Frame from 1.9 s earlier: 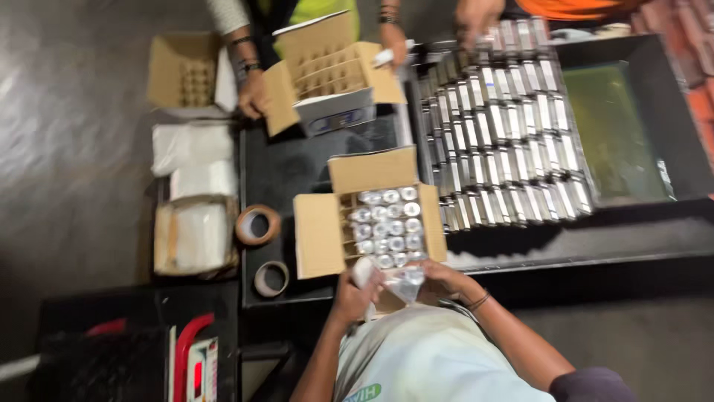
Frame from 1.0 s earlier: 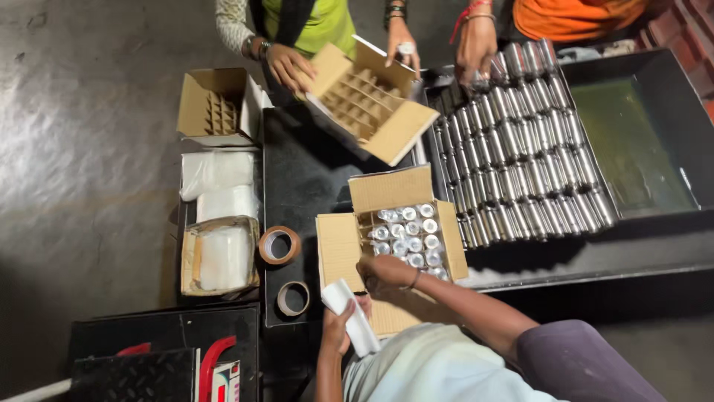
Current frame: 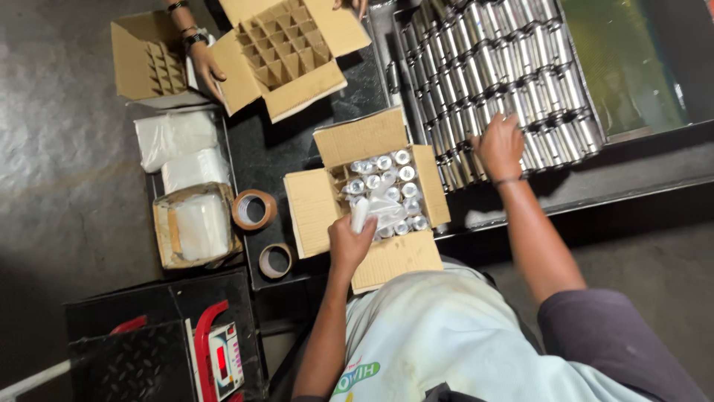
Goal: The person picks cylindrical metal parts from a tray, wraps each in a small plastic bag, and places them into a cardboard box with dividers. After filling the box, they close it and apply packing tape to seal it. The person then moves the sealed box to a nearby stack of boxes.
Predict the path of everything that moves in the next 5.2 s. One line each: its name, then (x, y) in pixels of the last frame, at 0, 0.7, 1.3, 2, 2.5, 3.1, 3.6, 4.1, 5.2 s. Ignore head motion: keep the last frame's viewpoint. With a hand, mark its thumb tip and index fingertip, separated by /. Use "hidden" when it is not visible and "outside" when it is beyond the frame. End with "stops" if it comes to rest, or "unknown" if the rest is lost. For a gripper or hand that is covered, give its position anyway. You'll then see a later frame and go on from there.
rolled bundle of plastic bags: (359, 218) (361, 241) (337, 271) (390, 234) (386, 211) (376, 232) (381, 226) (394, 241) (373, 220)
small clear plastic bag: (385, 210) (391, 243) (353, 224) hidden hidden hidden hidden hidden hidden
steel cylinder: (486, 151) (395, 241) (353, 224) hidden hidden hidden hidden hidden hidden
small clear plastic bag: hidden hidden hidden (413, 208) (391, 261) (422, 258) (442, 210) (418, 240) (404, 207)
left hand: (374, 218)/(364, 226) (364, 216)/(369, 217) (342, 247)/(343, 238) (379, 202)/(395, 200) (364, 205)/(376, 203) (371, 210)/(374, 205) (392, 200)/(398, 205) (414, 225)/(409, 222) (390, 215)/(384, 221)
right hand: (474, 136)/(498, 123) (390, 225)/(382, 224) (347, 236)/(344, 220) (427, 196)/(426, 207) (402, 243)/(406, 246) (424, 236)/(420, 235) (451, 205)/(450, 208) (420, 229)/(413, 203) (479, 184)/(507, 160)

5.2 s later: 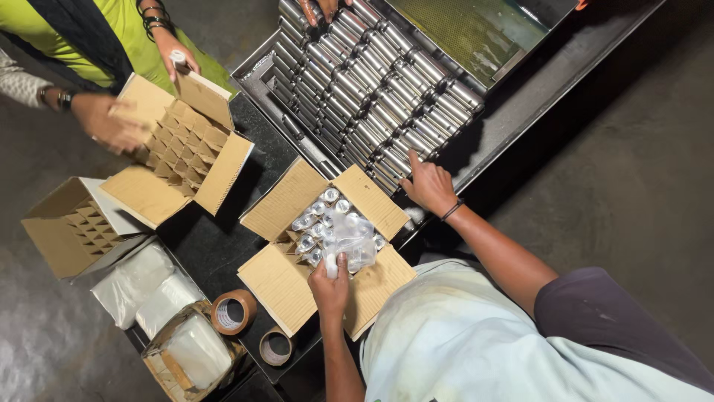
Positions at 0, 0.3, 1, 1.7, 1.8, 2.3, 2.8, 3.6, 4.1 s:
rolled bundle of plastic bags: (331, 266) (330, 267) (333, 267) (332, 267) (341, 268) (353, 279) (358, 283) (377, 288) (356, 287)
small clear plastic bag: (351, 240) (352, 240) (356, 241) (334, 241) (343, 246) (354, 260) (358, 264) (382, 280) (379, 277)
steel cylinder: (399, 173) (399, 173) (399, 176) (361, 250) (368, 255) hidden hidden hidden (381, 276)
left hand: (342, 254)/(343, 260) (342, 255)/(343, 263) (345, 257)/(347, 263) (343, 258)/(349, 261) (352, 260)/(358, 259) (369, 275)/(372, 275) (373, 276)/(375, 278) (394, 281)/(394, 287) (374, 280)/(379, 282)
right hand: (403, 183)/(414, 151) (401, 185)/(410, 150) (397, 181)/(408, 157) (368, 262)/(362, 245) (366, 261)/(357, 252) (369, 259)/(364, 255) (370, 260)/(365, 256) (371, 273)/(359, 275) (367, 263)/(363, 278)

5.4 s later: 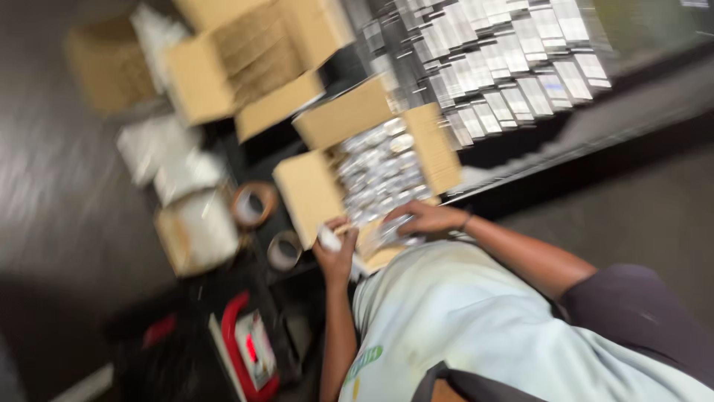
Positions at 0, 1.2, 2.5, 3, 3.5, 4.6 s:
rolled bundle of plastic bags: (338, 247) (362, 195) (386, 204) (399, 198) (371, 181) (351, 247)
small clear plastic bag: hidden hidden (431, 166) (421, 206) (389, 174) (340, 172)
steel cylinder: hidden hidden hidden hidden (443, 94) (340, 172)
left hand: (352, 227)/(343, 223) (292, 193)/(246, 183) (385, 184)/(390, 176) (423, 184)/(421, 185) (382, 177)/(375, 187) (343, 226)/(347, 219)
right hand: (400, 235)/(385, 222) (385, 212)/(384, 220) (452, 146)/(450, 153) (425, 190)/(410, 163) (447, 93)/(462, 113) (327, 176)/(326, 159)

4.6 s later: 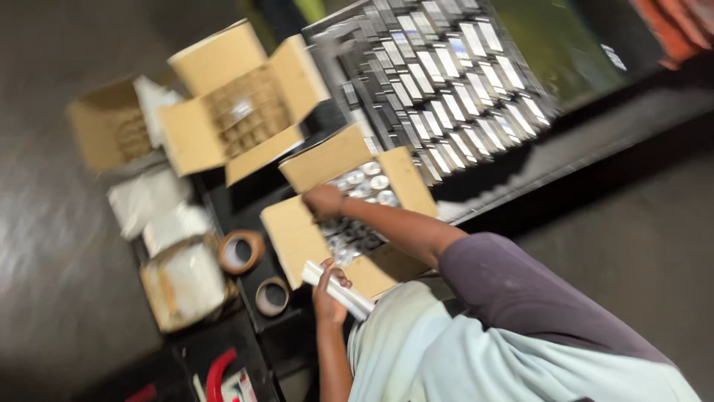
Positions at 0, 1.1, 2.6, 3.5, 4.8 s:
rolled bundle of plastic bags: (337, 290) (390, 242) (369, 239) (340, 294) (359, 230)
small clear plastic bag: hidden (386, 218) (377, 226) (317, 196) (316, 195)
left hand: (328, 270)/(332, 262) (380, 228)/(381, 217) (379, 228)/(387, 231) (330, 268)/(330, 271) (366, 229)/(360, 227)
right hand: (310, 222)/(309, 206) (397, 217)/(397, 214) (392, 221)/(384, 213) (304, 188)/(309, 178) (426, 206)/(427, 175)

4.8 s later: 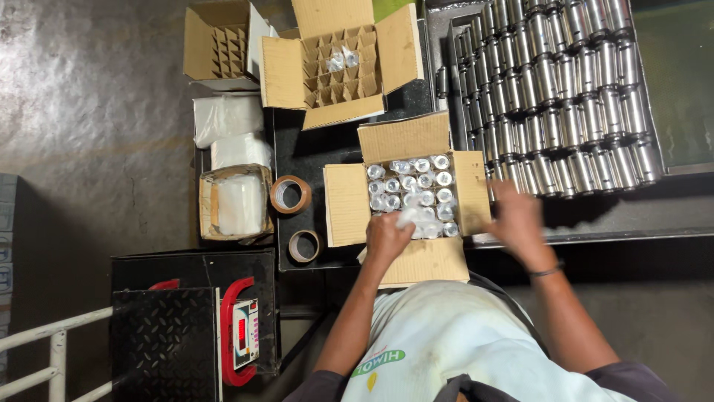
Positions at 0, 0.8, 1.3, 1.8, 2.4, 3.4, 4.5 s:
cardboard box with dividers: (413, 199) (413, 199) (413, 199) (413, 199) (413, 199) (393, 237) (398, 242)
rolled bundle of plastic bags: (405, 220) (432, 232) (182, 111) (359, 256) (362, 271) (330, 239) (365, 242)
small clear plastic bag: (422, 220) (404, 208) (407, 203) (387, 176) (396, 170) hidden hidden
steel cylinder: hidden (425, 212) (417, 206) (387, 176) (396, 170) hidden hidden
left hand: (412, 222)/(407, 218) (434, 227)/(433, 221) (197, 92)/(193, 87) (373, 242)/(374, 241) (370, 270)/(365, 265) (356, 250)/(334, 234) (388, 236)/(386, 210)
right hand: (480, 221)/(492, 192) (444, 228)/(440, 211) (427, 215)/(424, 205) (389, 173)/(385, 167) (390, 176)/(395, 164) (420, 264)/(439, 252) (403, 263)/(395, 232)

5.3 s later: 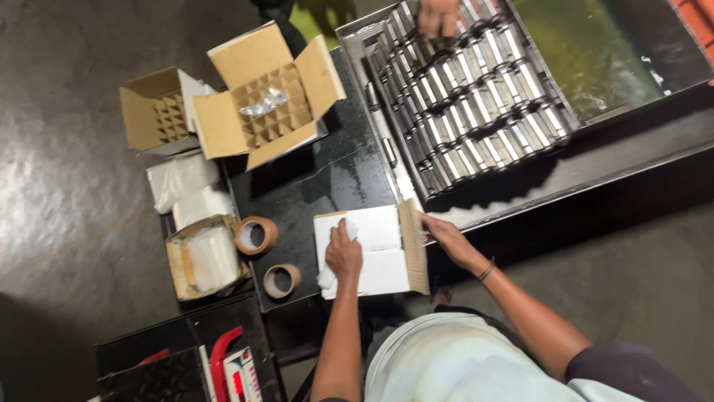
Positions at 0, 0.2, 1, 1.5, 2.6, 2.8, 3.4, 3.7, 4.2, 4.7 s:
rolled bundle of plastic bags: (338, 252) (334, 260) (344, 279) (355, 283) (349, 277) (349, 275) (367, 334) (365, 314) (366, 311) (310, 360)
thin brown tape roll: (281, 280) (281, 280) (279, 265) (380, 235) (356, 191) hidden hidden hidden hidden (326, 326)
left hand: (349, 242)/(342, 220) (349, 237)/(336, 221) (380, 255)/(371, 234) (375, 260)/(369, 244) (379, 251)/(351, 253) (377, 249)/(346, 248) (384, 313)/(369, 311) (383, 281)/(379, 277) (380, 311)/(374, 305) (319, 351)/(318, 347)
right hand: (428, 228)/(414, 216) (386, 279)/(372, 228) (279, 280)/(274, 274) (377, 256)/(378, 234) (343, 199)/(346, 191) (349, 220)/(356, 211) (318, 232)/(336, 217) (326, 243)/(330, 228) (369, 287)/(370, 293) (319, 343)/(324, 332)

